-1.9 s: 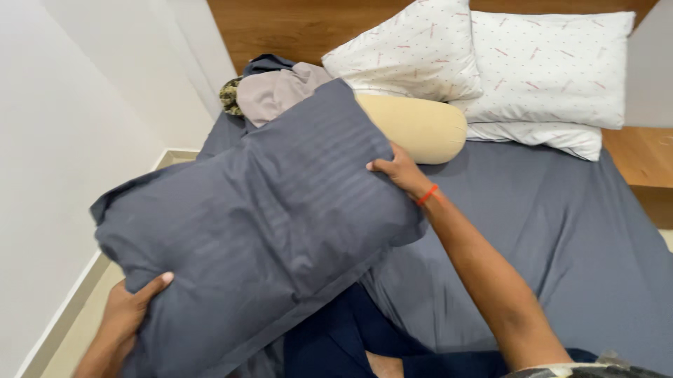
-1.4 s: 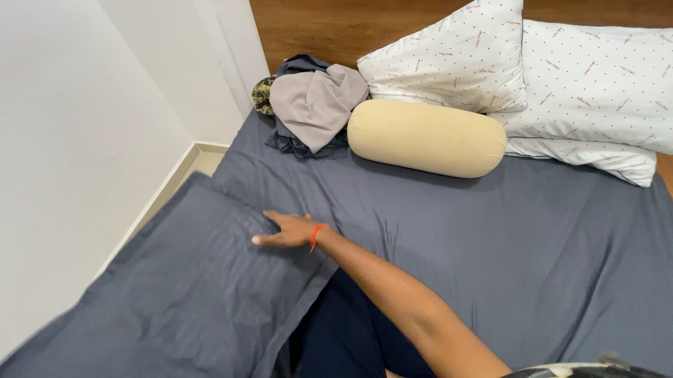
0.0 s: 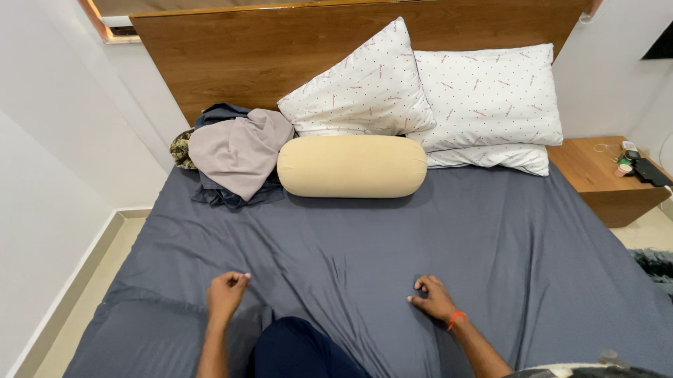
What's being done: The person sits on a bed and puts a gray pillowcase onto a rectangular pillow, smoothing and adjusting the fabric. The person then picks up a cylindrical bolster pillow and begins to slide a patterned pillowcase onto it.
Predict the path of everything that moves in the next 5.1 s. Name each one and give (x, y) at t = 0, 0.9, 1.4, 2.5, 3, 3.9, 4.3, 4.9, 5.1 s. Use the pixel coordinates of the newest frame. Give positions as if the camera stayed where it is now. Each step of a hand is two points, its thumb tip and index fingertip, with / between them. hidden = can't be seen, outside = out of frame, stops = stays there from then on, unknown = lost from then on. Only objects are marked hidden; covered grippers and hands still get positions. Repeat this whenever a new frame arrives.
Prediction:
beige cylindrical bolster pillow: (352, 166) (358, 169) (364, 215) (379, 272) (430, 247) (405, 221) (401, 215) (394, 208) (394, 204)
yellow and black patterned bolster cover: (182, 149) (182, 149) (182, 149) (182, 149) (182, 149) (182, 149) (182, 149) (182, 149) (199, 137)
pale pinkish-gray cloth: (240, 150) (240, 150) (240, 150) (240, 150) (240, 150) (297, 159) (336, 171) stops
dark gray pillowcase: (222, 113) (222, 113) (222, 113) (222, 113) (222, 113) (222, 113) (234, 130) (289, 164) (289, 164)
left hand: (249, 273)/(246, 281) (352, 211)/(332, 180) (294, 178)/(284, 176) (283, 258)/(290, 257) (350, 286)/(351, 288) (269, 170)/(266, 171) (272, 162)/(268, 149) (222, 155)/(220, 159) (208, 142)/(208, 150)
right hand: (409, 298)/(416, 289) (405, 286)/(415, 281) (405, 282)/(417, 278) (478, 260)/(453, 271) (399, 226)/(426, 198) (414, 217)/(424, 203) (412, 214)/(422, 200) stops

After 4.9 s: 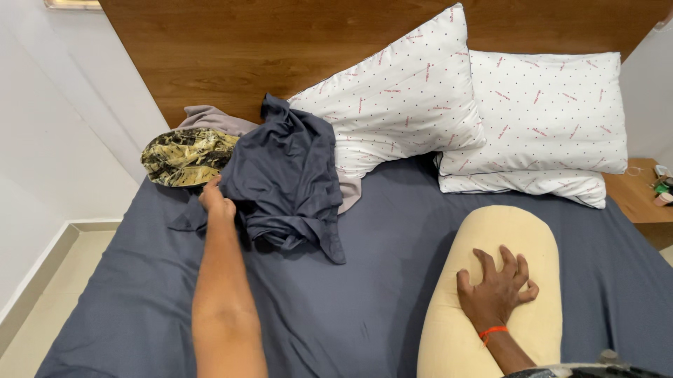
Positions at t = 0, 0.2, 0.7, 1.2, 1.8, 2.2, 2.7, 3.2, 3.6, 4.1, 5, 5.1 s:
beige cylindrical bolster pillow: (494, 307) (498, 303) (543, 348) outside outside outside hidden hidden hidden hidden outside outside
yellow and black patterned bolster cover: (189, 156) (188, 153) (128, 37) (564, 294) (599, 341) (599, 341) outside outside (536, 335) (408, 229) (389, 329) (385, 325)
left hand: (216, 175)/(213, 179) (198, 157)/(198, 168) outside (491, 335)/(496, 329) (540, 376)/(486, 332) outside outside (566, 351)/(562, 344) outside (282, 237)/(271, 207) outside outside
right hand: (463, 274)/(474, 256) (463, 275)/(475, 257) (463, 280)/(477, 260) (494, 279)/(493, 260) (532, 375)/(519, 362) outside outside outside outside (620, 232)/(622, 200) (517, 350)/(540, 322) (531, 358)/(543, 336)

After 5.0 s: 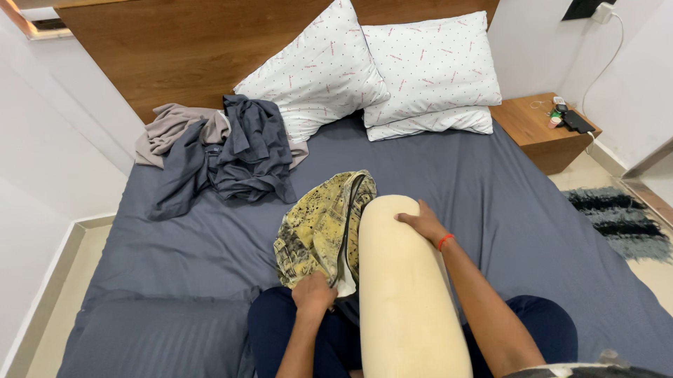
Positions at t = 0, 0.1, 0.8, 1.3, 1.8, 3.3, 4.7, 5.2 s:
beige cylindrical bolster pillow: (408, 299) (408, 296) (406, 268) (387, 246) (360, 254) (370, 257) (370, 224) (360, 187)
yellow and black patterned bolster cover: (321, 231) (318, 230) (324, 236) (318, 234) (312, 232) (310, 234) (308, 240) (305, 230)
left hand: (332, 285)/(319, 280) (329, 284)/(319, 270) (378, 264)/(377, 248) (375, 254)/(372, 232) (337, 243)/(335, 250) (338, 245)/(339, 248) (328, 239)/(325, 238) (326, 219)/(327, 228)
right hand: (396, 215)/(419, 200) (403, 216)/(423, 208) (444, 228)/(426, 238) (432, 227)/(409, 225) (388, 237)/(378, 236) (392, 255)/(381, 258) (413, 222)/(419, 222) (352, 229)/(393, 201)

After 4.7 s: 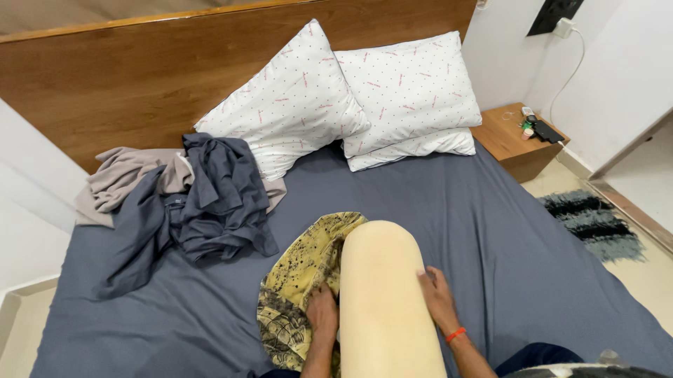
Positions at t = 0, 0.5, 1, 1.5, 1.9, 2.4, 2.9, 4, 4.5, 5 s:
beige cylindrical bolster pillow: (387, 313) (372, 300) (371, 310) (372, 301) (370, 303) (371, 310) (373, 314) (369, 319) (365, 304) (356, 305)
yellow and black patterned bolster cover: (300, 289) (297, 279) (296, 280) (303, 286) (292, 279) (299, 285) (289, 291) (286, 286) (283, 276) (284, 272)
left hand: (324, 290)/(319, 288) (320, 271)/(322, 280) (324, 255)/(312, 241) (316, 233)/(315, 233) (315, 276)/(310, 269) (299, 265)/(298, 260) (304, 270)/(303, 278) (331, 231)/(321, 225) (318, 227)/(315, 223) (339, 215)/(332, 214)
right hand: (421, 271)/(425, 266) (355, 292)/(397, 252) (348, 293)/(382, 249) (347, 291)/(379, 247) (345, 291)/(379, 248) (348, 290)/(382, 249) (363, 286)/(410, 257) (346, 299)/(376, 261) (365, 228)/(358, 231) (362, 238)/(343, 230)

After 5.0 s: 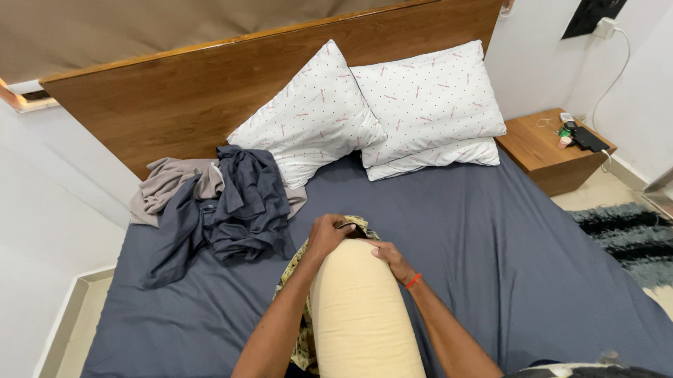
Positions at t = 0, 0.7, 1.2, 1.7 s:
beige cylindrical bolster pillow: (363, 315) (366, 321) (394, 340) (390, 360)
yellow and black patterned bolster cover: (298, 278) (326, 252) (334, 291) (347, 294)
left hand: (352, 227)/(346, 225) (305, 282)/(300, 269) (348, 329)/(347, 324) (341, 348)/(335, 349)
right hand: (371, 250)/(355, 241) (375, 258)/(382, 237) (406, 282)/(401, 278) (424, 350)/(397, 358)

